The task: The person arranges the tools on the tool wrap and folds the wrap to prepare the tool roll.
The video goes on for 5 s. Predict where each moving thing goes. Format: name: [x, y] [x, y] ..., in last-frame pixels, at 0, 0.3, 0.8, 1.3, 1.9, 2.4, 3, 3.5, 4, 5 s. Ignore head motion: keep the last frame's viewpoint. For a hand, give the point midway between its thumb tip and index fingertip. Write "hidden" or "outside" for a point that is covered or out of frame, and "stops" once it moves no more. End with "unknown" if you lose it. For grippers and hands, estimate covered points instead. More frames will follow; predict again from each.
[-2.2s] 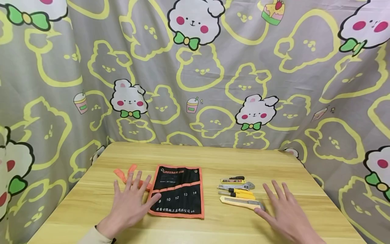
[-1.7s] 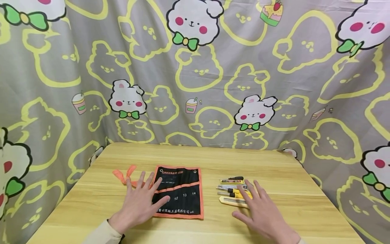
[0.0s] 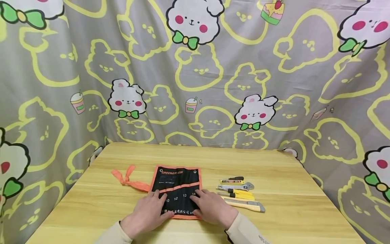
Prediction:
left hand: [169, 206] [169, 206] [170, 206] [171, 212] [170, 210] [171, 213] [169, 209] [174, 214] [170, 212] [174, 214]

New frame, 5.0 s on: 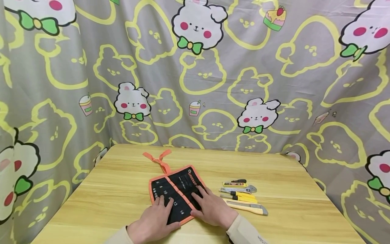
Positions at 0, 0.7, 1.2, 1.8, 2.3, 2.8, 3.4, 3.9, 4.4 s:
right hand: [190, 205] [192, 213] [194, 211] [203, 204] [219, 201] [246, 207] [253, 213] stops

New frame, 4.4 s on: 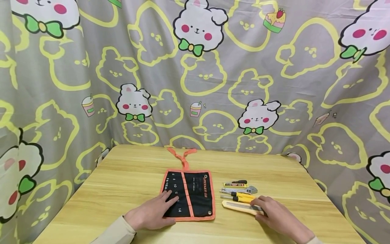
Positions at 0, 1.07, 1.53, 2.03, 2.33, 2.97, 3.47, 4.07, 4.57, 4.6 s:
cream and gray utility knife: [244, 207] [230, 204] [220, 204] [214, 208] [210, 210] [205, 211] [202, 210] stops
right hand: [253, 214] [239, 209] [230, 208] [224, 211] [220, 213] [214, 215] [212, 216] stops

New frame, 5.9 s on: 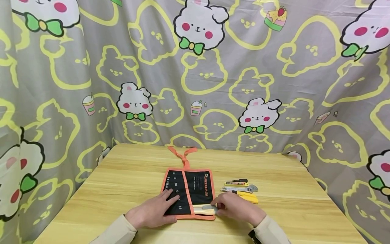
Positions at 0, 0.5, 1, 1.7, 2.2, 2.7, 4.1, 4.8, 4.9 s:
right hand: [213, 213] [209, 213] [206, 214] [204, 214] [203, 214] [200, 214] [215, 201] [247, 201] [250, 203]

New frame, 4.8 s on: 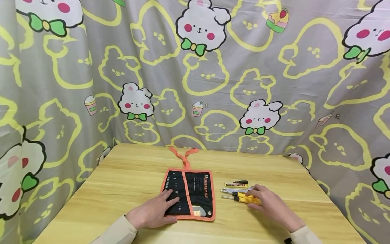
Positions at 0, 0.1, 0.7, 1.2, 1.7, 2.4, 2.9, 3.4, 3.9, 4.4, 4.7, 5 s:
yellow-handled screwdriver: [244, 199] [244, 199] [245, 201] [245, 203] [243, 202] [230, 199] [221, 199] [215, 200] [211, 201] [208, 201] [205, 202] [204, 202]
right hand: [248, 203] [251, 204] [254, 208] [255, 210] [253, 208] [239, 203] [229, 202] [223, 202] [219, 203] [215, 204] [213, 205] [210, 205]

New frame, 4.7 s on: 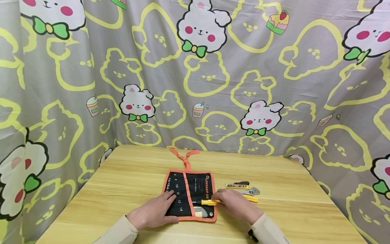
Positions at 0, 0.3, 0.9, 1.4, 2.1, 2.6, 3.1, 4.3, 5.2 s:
yellow-handled screwdriver: [207, 203] [205, 203] [202, 202] [198, 202] [197, 202] stops
right hand: [214, 206] [211, 206] [208, 205] [205, 205] [206, 206] [206, 205] [203, 204] [200, 205] [194, 203]

